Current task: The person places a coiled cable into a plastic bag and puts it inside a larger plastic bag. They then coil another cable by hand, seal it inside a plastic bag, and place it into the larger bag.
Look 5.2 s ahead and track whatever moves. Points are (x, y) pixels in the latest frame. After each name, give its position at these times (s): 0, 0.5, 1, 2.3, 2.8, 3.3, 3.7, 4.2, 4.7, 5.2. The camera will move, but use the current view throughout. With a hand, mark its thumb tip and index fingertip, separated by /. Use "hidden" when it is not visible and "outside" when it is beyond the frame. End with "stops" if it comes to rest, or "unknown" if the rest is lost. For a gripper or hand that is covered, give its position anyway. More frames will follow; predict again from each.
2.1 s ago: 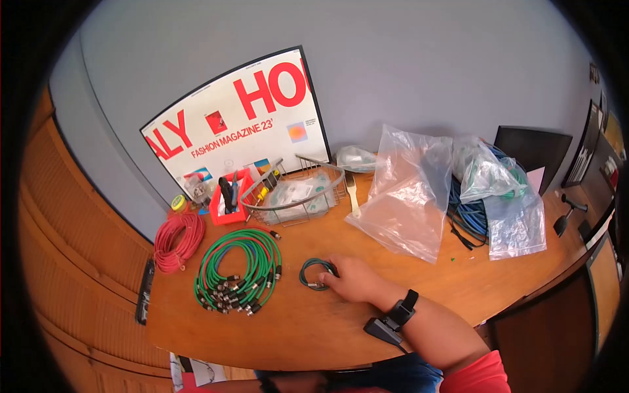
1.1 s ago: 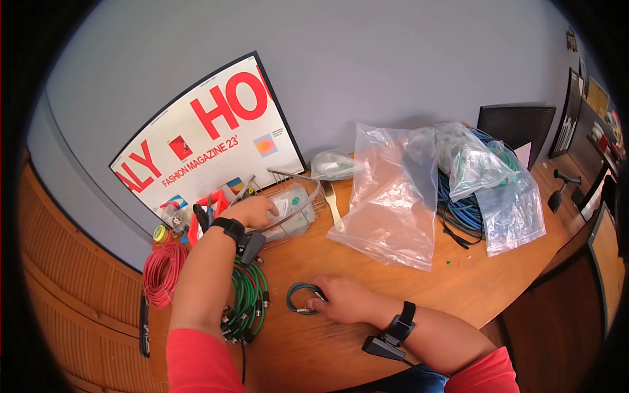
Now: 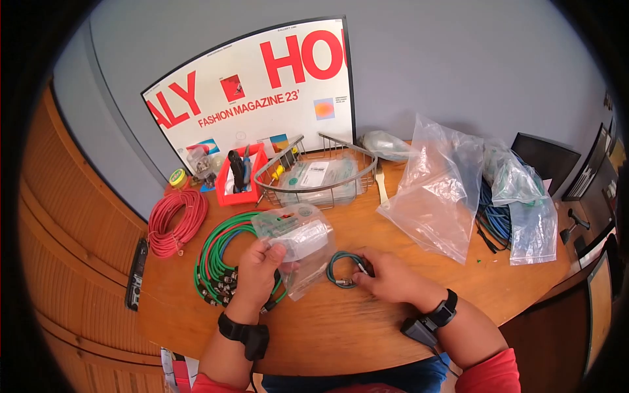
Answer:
dark green coiled cable: (346, 269) (346, 267) (355, 253) (362, 247) (353, 265) (336, 270) (345, 282) (341, 285) (344, 274) (343, 284)
small clear plastic bag with label: (297, 246) (299, 251) (306, 266) (322, 265) (327, 266) (329, 268) (337, 277) (329, 268) (329, 260) (333, 269)
left hand: (281, 245)/(289, 238) (283, 242)/(292, 236) (289, 250)/(298, 244) (304, 264)/(301, 241) (313, 265)/(308, 243) (316, 258)/(317, 245) (331, 273)/(337, 260) (314, 260)/(326, 255) (322, 265)/(327, 253) (322, 266)/(326, 258)
right hand: (356, 278)/(352, 259) (358, 274)/(357, 256) (362, 261)/(366, 248) (370, 249)/(371, 250) (362, 268)/(358, 262) (358, 277)/(353, 262) (360, 270)/(356, 255) (349, 284)/(356, 262) (354, 269)/(359, 266) (353, 271)/(359, 273)

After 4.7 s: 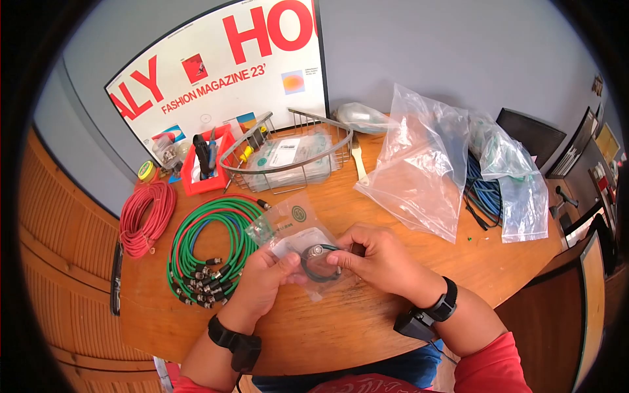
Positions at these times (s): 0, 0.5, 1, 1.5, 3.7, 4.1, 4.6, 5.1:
dark green coiled cable: (320, 263) (320, 275) (323, 284) (352, 257) (421, 143) (412, 141) stops
small clear plastic bag with label: (303, 248) (308, 258) (317, 274) (351, 248) (421, 144) (411, 141) stops
left hand: (295, 254)/(301, 238) (296, 254)/(301, 244) (297, 254)/(306, 248) (301, 261)/(309, 256) (382, 241)/(388, 225) (374, 240)/(377, 219) (358, 230)/(356, 205) (190, 230)/(189, 220)
right hand: (332, 256)/(338, 252) (331, 258)/(339, 260) (331, 266)/(342, 257) (366, 248)/(369, 264) (410, 155)/(411, 148) (402, 222)/(409, 201) (399, 221)/(406, 218) (316, 299)/(327, 291)

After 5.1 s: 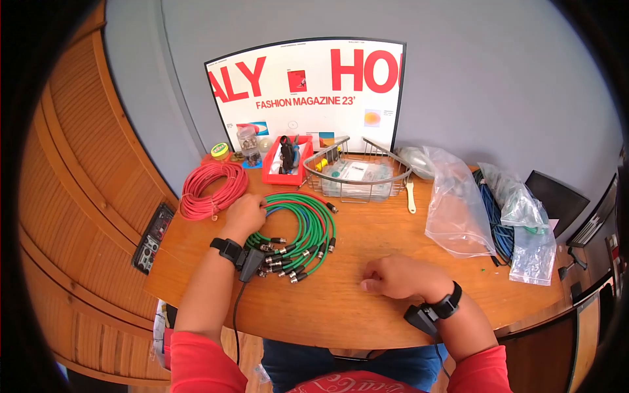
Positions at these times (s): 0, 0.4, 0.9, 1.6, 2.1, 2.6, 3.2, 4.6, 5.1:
short red cable with metal connectors: (275, 204) (270, 201) (292, 171) (327, 219) (347, 217) (363, 224) (374, 211) (365, 241) (367, 240)
left hand: (265, 209)/(266, 201) (259, 206)/(257, 201) (265, 163)/(261, 163) (298, 197)/(295, 196) (315, 202)/(317, 204) (345, 217)/(348, 216) (338, 225)/(343, 228) (352, 231)/(351, 234) (354, 233)/(351, 235)
right hand: (366, 281)/(372, 280) (366, 277)/(371, 275) (364, 280)/(370, 277) (375, 249)/(380, 248) (372, 254)/(371, 254) (360, 258)/(357, 260) (372, 246)/(369, 239) (375, 250)/(367, 243) (376, 238)/(378, 240)

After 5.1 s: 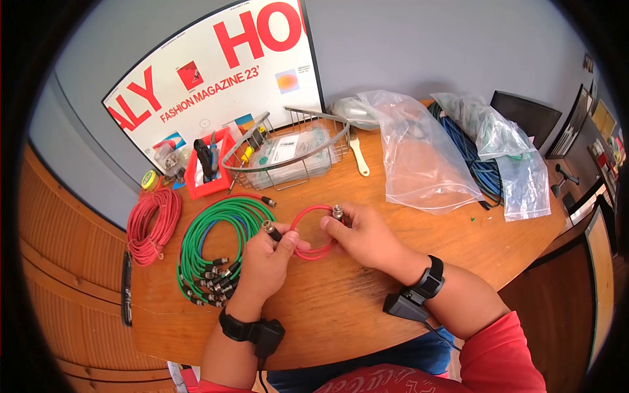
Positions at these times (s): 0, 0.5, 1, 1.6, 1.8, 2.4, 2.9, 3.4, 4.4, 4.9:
short red cable with metal connectors: (313, 232) (312, 221) (313, 243) (308, 246) (301, 234) (289, 238) (299, 250) (290, 240) (298, 253) (298, 253)
left hand: (292, 231)/(293, 232) (285, 228)/(287, 224) (284, 259)/(305, 239) (295, 243)/(299, 229) (286, 229)/(284, 220) (279, 225)/(277, 216) (295, 236)/(298, 232) (279, 222)/(281, 220) (297, 155)/(298, 142) (296, 172)/(297, 148)
right hand: (322, 227)/(328, 228) (336, 196)/(338, 205) (322, 219)/(333, 230) (317, 235)/(321, 228) (315, 241)/(323, 228) (313, 264)/(309, 241) (313, 250)/(314, 256) (309, 255)/(308, 242) (311, 253)/(315, 248) (310, 252)/(314, 246)

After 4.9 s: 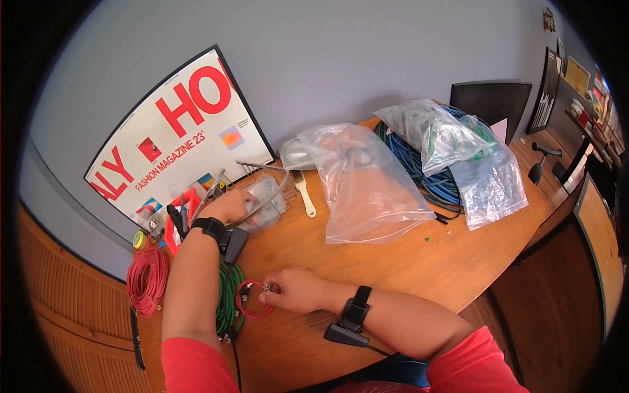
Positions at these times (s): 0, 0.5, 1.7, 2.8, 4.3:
short red cable with metal connectors: (255, 299) (254, 299) (261, 285) (256, 274) (252, 279)
small clear plastic bag with label: (260, 199) (261, 200) (213, 252) (254, 289) (260, 290)
left hand: (252, 223)/(251, 199) (255, 222)/(252, 199) (191, 265)/(192, 245) (220, 285)/(230, 279) (228, 289)/(235, 285)
right hand: (262, 298)/(270, 291) (262, 297)/(270, 291) (263, 273)/(272, 278) (265, 263)/(272, 271) (264, 271)/(266, 273)

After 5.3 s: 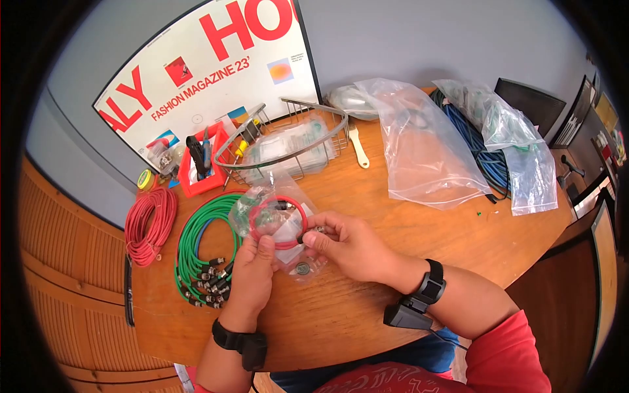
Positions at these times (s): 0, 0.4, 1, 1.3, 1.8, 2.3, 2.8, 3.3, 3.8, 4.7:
short red cable with metal connectors: (278, 223) (275, 231) (291, 243) (294, 242) (291, 243) (273, 231) (277, 238) (270, 233) (281, 240) (301, 253)
small clear plastic bag with label: (279, 224) (278, 231) (286, 239) (289, 236) (286, 240) (272, 230) (272, 232) (268, 231) (278, 239) (297, 252)
left hand: (266, 234)/(279, 223) (283, 245)/(283, 224) (290, 250)/(288, 223) (295, 251)/(296, 227) (307, 263)/(300, 237) (288, 247)/(281, 225) (299, 258)/(286, 223) (288, 242)/(274, 219) (291, 248)/(275, 222) (281, 251)/(277, 247)
right hand: (306, 237)/(301, 229) (303, 250)/(298, 239) (310, 255)/(312, 241) (317, 256)/(318, 237) (318, 248)/(321, 243) (314, 235)/(319, 234) (310, 245)/(313, 243) (306, 250)/(311, 249) (307, 250)/(320, 254) (319, 228)/(323, 224)

